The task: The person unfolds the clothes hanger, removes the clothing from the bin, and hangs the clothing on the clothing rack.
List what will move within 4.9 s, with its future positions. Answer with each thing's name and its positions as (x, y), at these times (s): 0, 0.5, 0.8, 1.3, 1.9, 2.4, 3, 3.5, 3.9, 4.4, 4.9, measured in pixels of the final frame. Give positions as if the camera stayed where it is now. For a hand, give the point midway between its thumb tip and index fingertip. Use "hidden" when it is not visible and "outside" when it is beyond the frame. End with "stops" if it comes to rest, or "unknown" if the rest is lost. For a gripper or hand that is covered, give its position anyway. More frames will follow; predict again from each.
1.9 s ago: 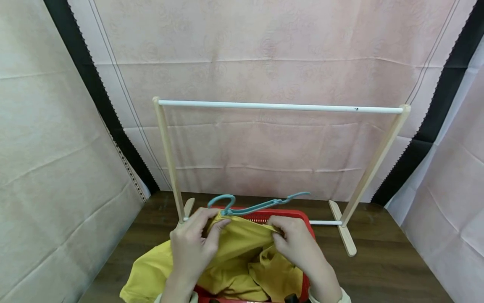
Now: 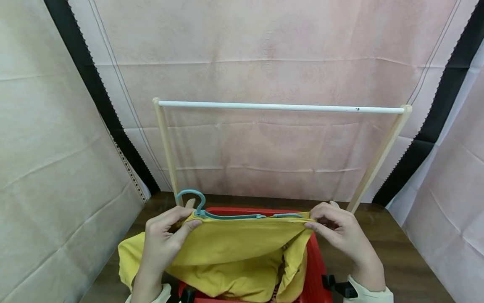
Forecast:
yellow shirt: (234, 256) (236, 255) (238, 255) (239, 259) (245, 265) (241, 263) (244, 263) (250, 267) (256, 267) (252, 266) (250, 262)
blue clothes hanger: (200, 212) (207, 213) (212, 215) (221, 218) (236, 222) (227, 215) (230, 216) (251, 224) (253, 224) (248, 223) (240, 219)
left hand: (198, 220) (204, 221) (210, 222) (219, 225) (232, 229) (224, 223) (227, 222) (249, 231) (252, 230) (246, 229) (239, 225)
right hand: (306, 226) (311, 222) (309, 217) (296, 219) (277, 221) (283, 217) (285, 231) (264, 237) (263, 236) (273, 237) (286, 235)

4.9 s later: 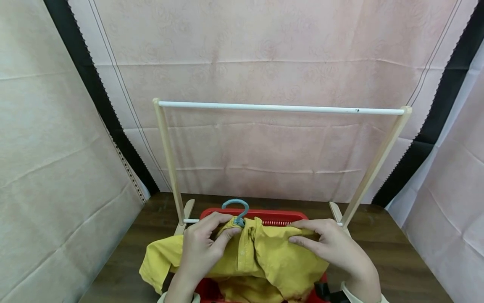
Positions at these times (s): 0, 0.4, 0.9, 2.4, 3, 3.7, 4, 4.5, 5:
yellow shirt: (250, 263) (253, 267) (257, 263) (255, 263) (255, 261) (263, 256) (263, 256) (264, 249) (285, 219)
blue clothes hanger: (240, 221) (249, 224) (261, 219) (254, 218) (249, 216) (259, 206) (259, 206) (260, 196) (290, 163)
left hand: (238, 226) (245, 229) (221, 228) (227, 232) (220, 230) (210, 227) (211, 226) (204, 207) (180, 225)
right hand: (286, 236) (271, 240) (281, 235) (285, 238) (296, 235) (304, 230) (304, 230) (305, 220) (331, 194)

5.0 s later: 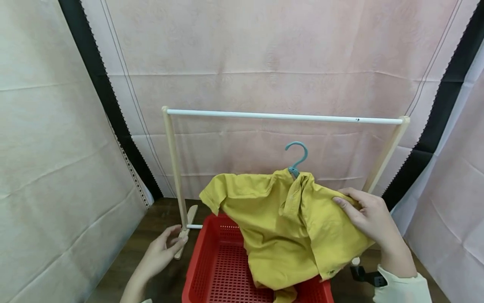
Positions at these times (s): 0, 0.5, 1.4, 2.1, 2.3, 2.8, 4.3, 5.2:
yellow shirt: (289, 224) (296, 215) (304, 195) (301, 198) (299, 200) (296, 203) (298, 205) (292, 193)
blue clothes hanger: (293, 169) (302, 155) (304, 132) (300, 137) (299, 137) stops
left hand: (185, 229) (197, 237) (199, 240) (199, 240) (200, 242) (197, 250) (264, 210) (257, 185)
right hand: (333, 199) (343, 186) (345, 159) (338, 163) (337, 165) (337, 168) (291, 243) (287, 213)

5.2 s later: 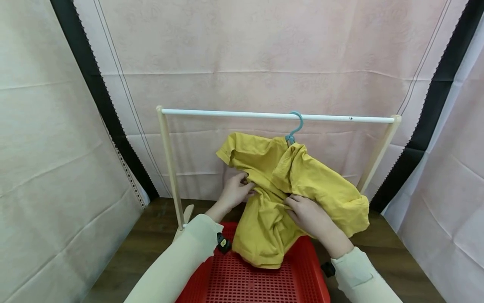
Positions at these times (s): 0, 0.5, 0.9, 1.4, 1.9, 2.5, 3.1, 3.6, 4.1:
left hand: (252, 184) (251, 225) (251, 224) (240, 183) (252, 229) (257, 225) (256, 196) (251, 235) (248, 232)
right hand: (282, 211) (274, 229) (283, 225) (280, 206) (275, 232) (275, 237) (280, 201) (280, 231) (291, 231)

